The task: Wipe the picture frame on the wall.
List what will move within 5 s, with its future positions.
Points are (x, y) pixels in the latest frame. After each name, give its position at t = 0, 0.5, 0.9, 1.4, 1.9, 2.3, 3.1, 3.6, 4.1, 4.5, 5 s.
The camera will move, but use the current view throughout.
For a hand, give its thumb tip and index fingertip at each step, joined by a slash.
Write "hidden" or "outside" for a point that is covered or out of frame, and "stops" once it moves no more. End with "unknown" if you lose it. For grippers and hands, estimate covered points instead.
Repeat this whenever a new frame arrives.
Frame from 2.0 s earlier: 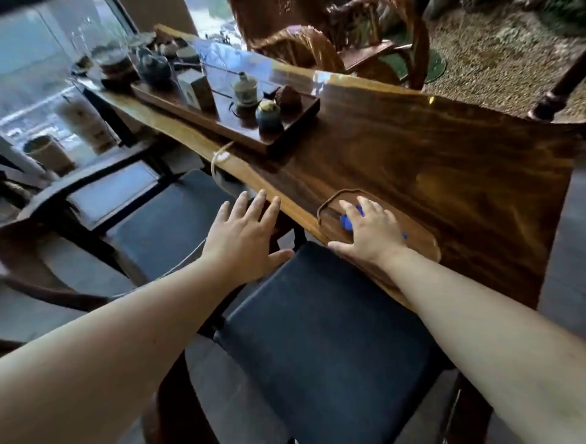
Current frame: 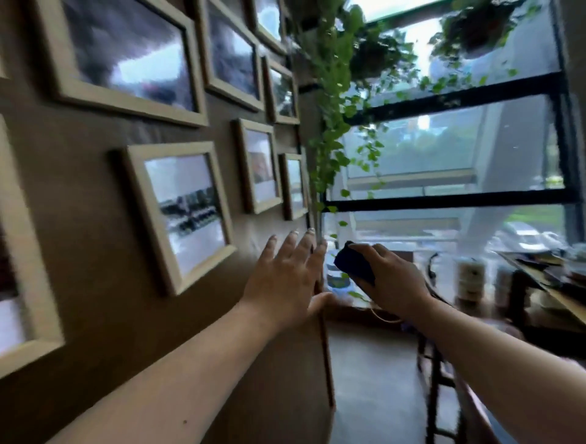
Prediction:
blue cloth rag: (355, 263) (241, 200) (218, 172) (191, 177) (211, 197) (205, 211) (224, 235) (195, 232) (162, 75) outside (180, 49)
left hand: (334, 293)/(321, 238) (209, 220)/(188, 161) (178, 205)/(149, 139) (162, 213)/(140, 141) (161, 214)/(140, 142) (160, 213)/(139, 143) (159, 210)/(139, 142) (163, 210)/(142, 143) (125, 127)/(92, 58) (114, 78)/outside (115, 84)/outside
right hand: (350, 277)/(350, 248) (229, 206)/(236, 181) (210, 176)/(219, 157) (184, 187)/(184, 165) (207, 208)/(207, 194) (202, 226)/(198, 206) (225, 243)/(218, 233) (200, 246)/(180, 223) (159, 89)/(156, 38) outside (181, 50)/(180, 27)

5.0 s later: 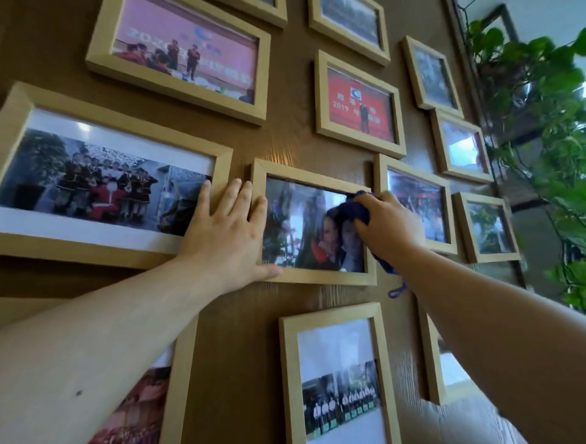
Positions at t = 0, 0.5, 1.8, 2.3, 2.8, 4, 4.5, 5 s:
blue cloth rag: (355, 216) (292, 231) (366, 254) (392, 238) (421, 210) (403, 212) (445, 229) (416, 232)
left hand: (287, 264)/(264, 186) (288, 263)/(264, 188) (296, 278)/(276, 199) (357, 251)/(347, 188) (409, 230)/(390, 182) (407, 236)/(386, 178) stops
right hand: (356, 217)/(357, 199) (292, 247)/(287, 219) (365, 266)/(360, 244) (386, 245)/(385, 222) (419, 215)/(417, 198) (400, 213)/(397, 194) (443, 228)/(442, 212) (402, 227)/(391, 215)

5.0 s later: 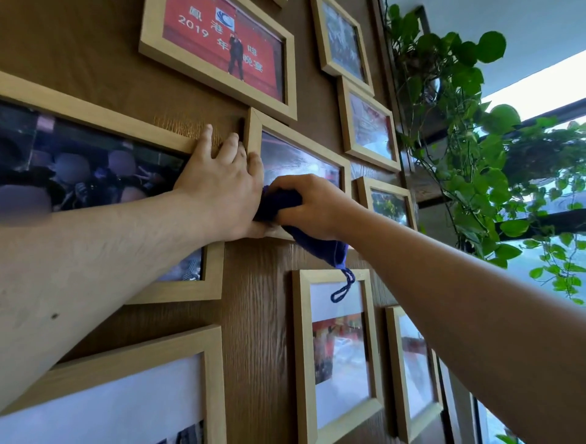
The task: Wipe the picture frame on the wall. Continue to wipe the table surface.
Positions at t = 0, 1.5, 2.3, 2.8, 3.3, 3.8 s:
blue cloth rag: (295, 220) (444, 338) hidden hidden hidden hidden
left hand: (282, 223)/(254, 146) (386, 392)/(368, 286) unknown
right hand: (275, 212)/(263, 194) (452, 366)/(433, 313) unknown

